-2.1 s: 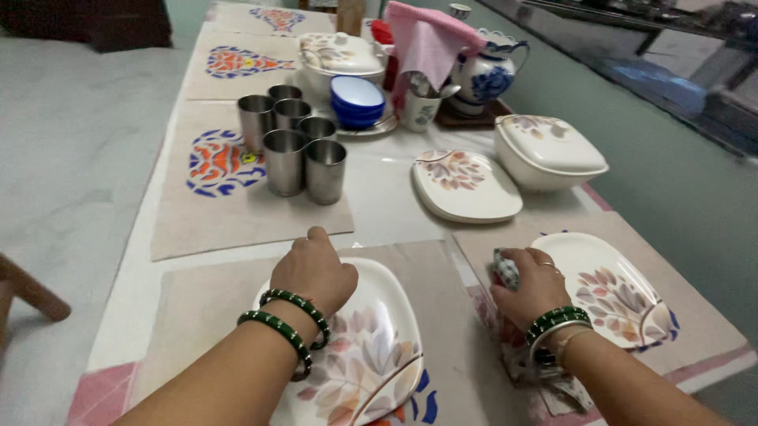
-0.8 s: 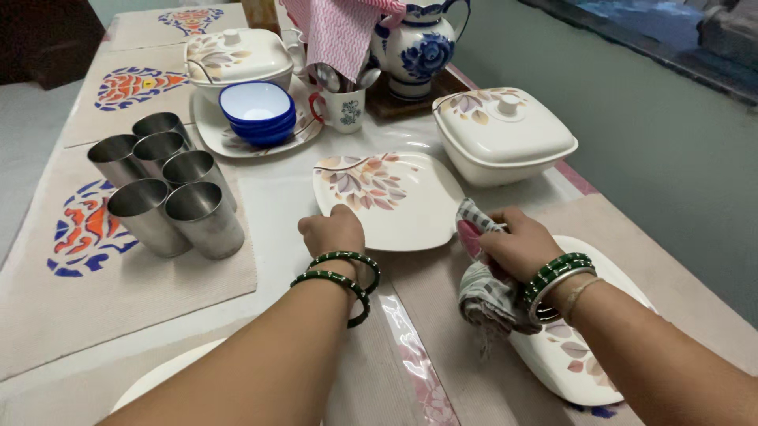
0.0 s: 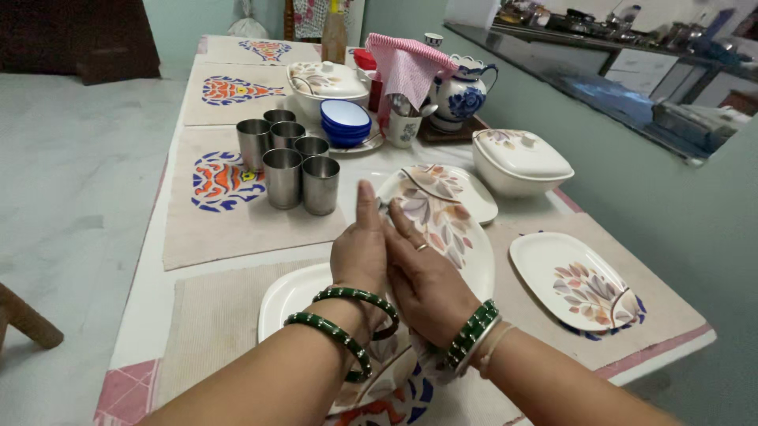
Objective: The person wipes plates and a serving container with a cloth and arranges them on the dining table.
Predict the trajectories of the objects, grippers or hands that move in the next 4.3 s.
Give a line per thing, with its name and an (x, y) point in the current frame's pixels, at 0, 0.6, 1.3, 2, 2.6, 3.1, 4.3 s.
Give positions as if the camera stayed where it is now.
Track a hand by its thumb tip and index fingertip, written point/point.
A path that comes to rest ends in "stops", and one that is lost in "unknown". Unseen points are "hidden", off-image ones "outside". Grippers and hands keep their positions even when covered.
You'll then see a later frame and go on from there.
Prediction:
checked floral cloth: (429, 353) (496, 298) (499, 319) (448, 298) (432, 323) (446, 316) (230, 326)
white leaf-pattern plate: (438, 243) (433, 246) (447, 268) (420, 241) (435, 242) (399, 247) outside
left hand: (351, 183)/(389, 227) (389, 182)/(396, 227) (410, 201)/(408, 245) (375, 178)/(381, 228) (365, 185)/(393, 242) (349, 182)/(356, 234) outside
right hand: (388, 273)/(368, 221) (497, 258)/(487, 211) (524, 297)/(484, 259) (484, 319)/(440, 277) (424, 246)/(392, 199) (456, 267)/(434, 220) (218, 272)/(247, 241)

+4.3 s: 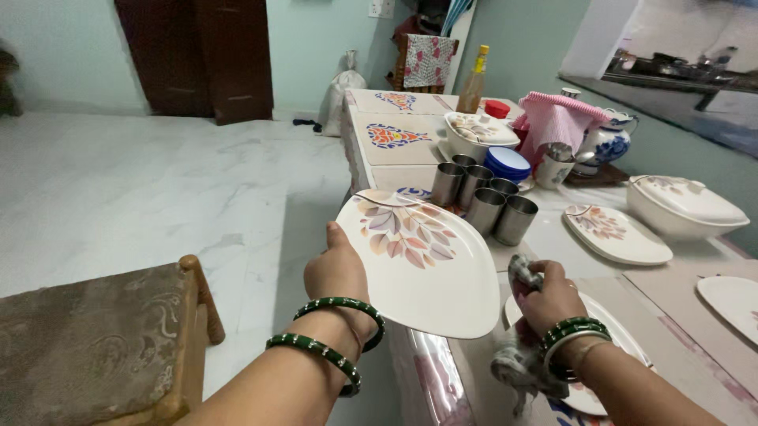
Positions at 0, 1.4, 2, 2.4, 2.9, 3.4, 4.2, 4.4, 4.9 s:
checked floral cloth: (521, 337) (524, 268) stops
white leaf-pattern plate: (417, 263) (460, 275) (491, 276) stops
steel tumbler: (447, 185) (447, 185) (447, 185) (447, 185) (462, 176) (486, 185) (530, 184) (541, 182) (551, 178)
steel tumbler: (463, 164) (463, 164) (463, 164) (463, 164) (474, 151) (501, 164) (538, 164) (550, 163) (566, 164)
steel tumbler: (475, 183) (475, 183) (475, 183) (475, 183) (488, 162) (522, 165) (541, 135) stops
steel tumbler: (502, 188) (516, 186) (564, 184) (552, 171) (563, 154) stops
steel tumbler: (484, 211) (507, 210) (557, 205) (547, 193) (545, 174) (545, 174) (542, 177) (556, 185) (563, 196)
left hand: (331, 225)/(361, 254) (423, 205)/(424, 232) (453, 207)/(449, 212) (436, 165)/(432, 162) (447, 179)/(469, 131) (472, 186)/(489, 154) (523, 196)/(526, 160) (536, 196)/(539, 159) (551, 196)/(544, 162)
right hand: (528, 289)/(536, 263) (540, 195)/(534, 195) (596, 195)/(588, 191) (570, 179)/(581, 166) (476, 179)/(532, 160) (528, 190)/(568, 173) (557, 191)/(578, 186) (571, 202)/(608, 198) (561, 213)/(593, 220)

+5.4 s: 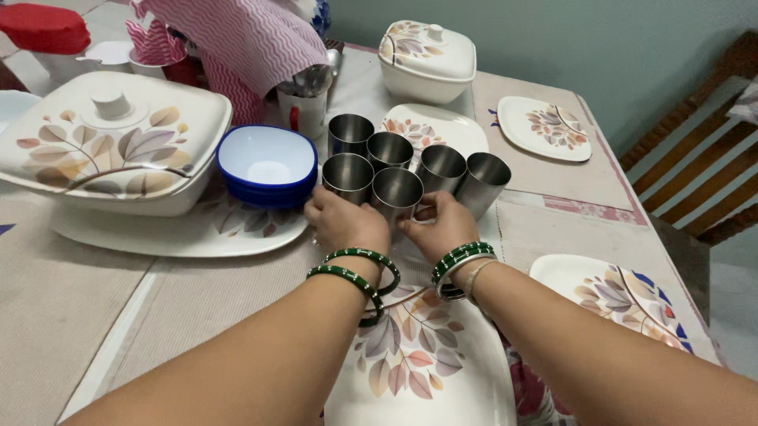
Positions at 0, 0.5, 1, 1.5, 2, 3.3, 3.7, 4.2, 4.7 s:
white leaf-pattern plate: (435, 130) (435, 130) (435, 130) (435, 130) (435, 130) (435, 130) (435, 130) (455, 138) (490, 175)
stack of leaf-pattern plates: (435, 135) (435, 135) (435, 135) (435, 135) (435, 135) (435, 135) (435, 135) (455, 145) (488, 183)
steel tumbler: (346, 178) (352, 171) (356, 158) (360, 158) (352, 157) stops
steel tumbler: (396, 198) (398, 196) (395, 180) (397, 180) (394, 187) (351, 198) (358, 194) (354, 190) (357, 197)
steel tumbler: (482, 183) (482, 183) (474, 191) (463, 207) (435, 218) (396, 230) stops
left hand: (365, 209)/(318, 189) (416, 215)/(324, 173) (418, 201)/(329, 154) (422, 202)/(330, 149) (425, 250)/(364, 180) (369, 229)/(312, 174) (408, 263)/(349, 172) (411, 257)/(342, 168) (415, 264)/(322, 170)
right hand: (403, 225)/(423, 203) (490, 195)/(537, 151) (462, 197)/(491, 158) (460, 220)/(463, 168) (434, 235)/(469, 152) (409, 237)/(414, 232) (467, 179)/(469, 187) (477, 164)/(474, 168) (518, 203)/(535, 188)

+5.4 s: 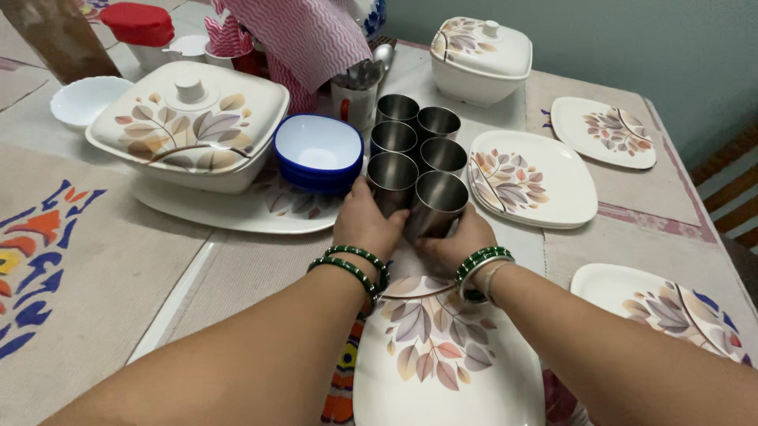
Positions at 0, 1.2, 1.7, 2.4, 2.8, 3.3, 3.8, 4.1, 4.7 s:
checked floral cloth: (559, 400) (559, 400) (559, 400) (559, 400) (559, 400) (559, 400) (577, 378) outside outside
white leaf-pattern plate: (532, 176) (532, 176) (532, 176) (532, 176) (544, 184) (546, 188) (545, 171) (562, 230) (649, 321)
left hand: (402, 216)/(361, 180) (376, 247)/(373, 218) (499, 314)/(501, 305) (507, 209)/(484, 205) (523, 217)/(492, 222) (531, 215)/(523, 221) (523, 182)/(523, 183) (501, 211)/(506, 220) (564, 284)/(561, 325)
right hand: (417, 243)/(448, 211) (516, 262)/(531, 225) (630, 342)/(618, 324) (553, 262)/(560, 217) (570, 241)/(555, 227) (574, 298)/(572, 294) (624, 365)/(620, 318) outside/(734, 327) (627, 403)/(613, 338)

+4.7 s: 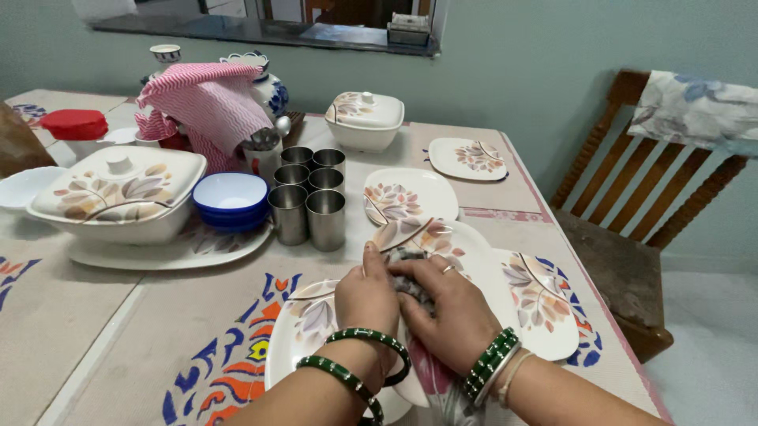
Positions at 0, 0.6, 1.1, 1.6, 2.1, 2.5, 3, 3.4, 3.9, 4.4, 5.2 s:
checked floral cloth: (432, 361) (351, 363) (405, 348) (416, 339) (461, 339) (400, 344) (284, 308) (256, 305) (122, 367) (192, 335) (137, 348)
white leaf-pattern plate: (450, 266) (382, 280) (363, 340) (358, 343) (390, 271) (317, 354) (229, 359) (136, 356) (134, 370) (146, 372) (145, 367)
left hand: (374, 243)/(391, 277) (299, 252)/(337, 280) (312, 255)/(331, 303) (306, 260)/(328, 299) (250, 203)/(306, 246) (365, 287)/(338, 264) (172, 256)/(193, 291) (60, 301)/(98, 322) (85, 348)/(84, 319) (93, 351)/(102, 317) (71, 340)/(87, 313)
right hand: (404, 299)/(398, 267) (322, 294)/(317, 257) (402, 272)/(407, 241) (410, 260)/(413, 232) (468, 275)/(469, 274) (371, 257)/(349, 225) (251, 245)/(259, 203) (264, 241)/(279, 236) outside/(96, 365) (175, 375)/(181, 331) (105, 399)/(94, 361)

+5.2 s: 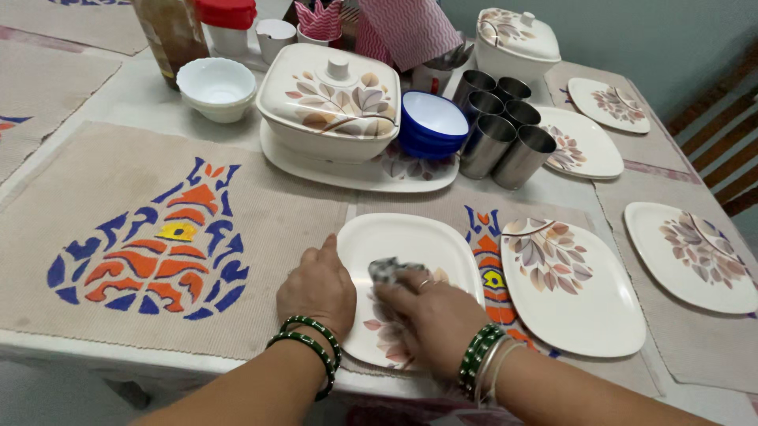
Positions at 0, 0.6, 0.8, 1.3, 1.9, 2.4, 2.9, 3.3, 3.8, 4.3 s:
checked floral cloth: (397, 278) (386, 278) (385, 279) (446, 250) (408, 348) (461, 334) (385, 284) (373, 256) (444, 231) (463, 310)
left hand: (338, 264)/(332, 237) (346, 269)/(343, 247) (347, 271)/(345, 247) (345, 271)/(346, 242) (343, 273)/(332, 239) (352, 279)/(339, 250) (346, 267)/(338, 246) (348, 253)/(337, 249) (351, 261)/(330, 260) (347, 255)/(327, 268)
right hand: (403, 325)/(379, 288) (396, 331)/(361, 288) (390, 329)/(360, 288) (454, 284)/(429, 247) (412, 369)/(396, 327) (487, 370)/(447, 328) (394, 324)/(374, 291) (371, 298)/(345, 269) (453, 270)/(436, 231) (476, 352)/(454, 313)

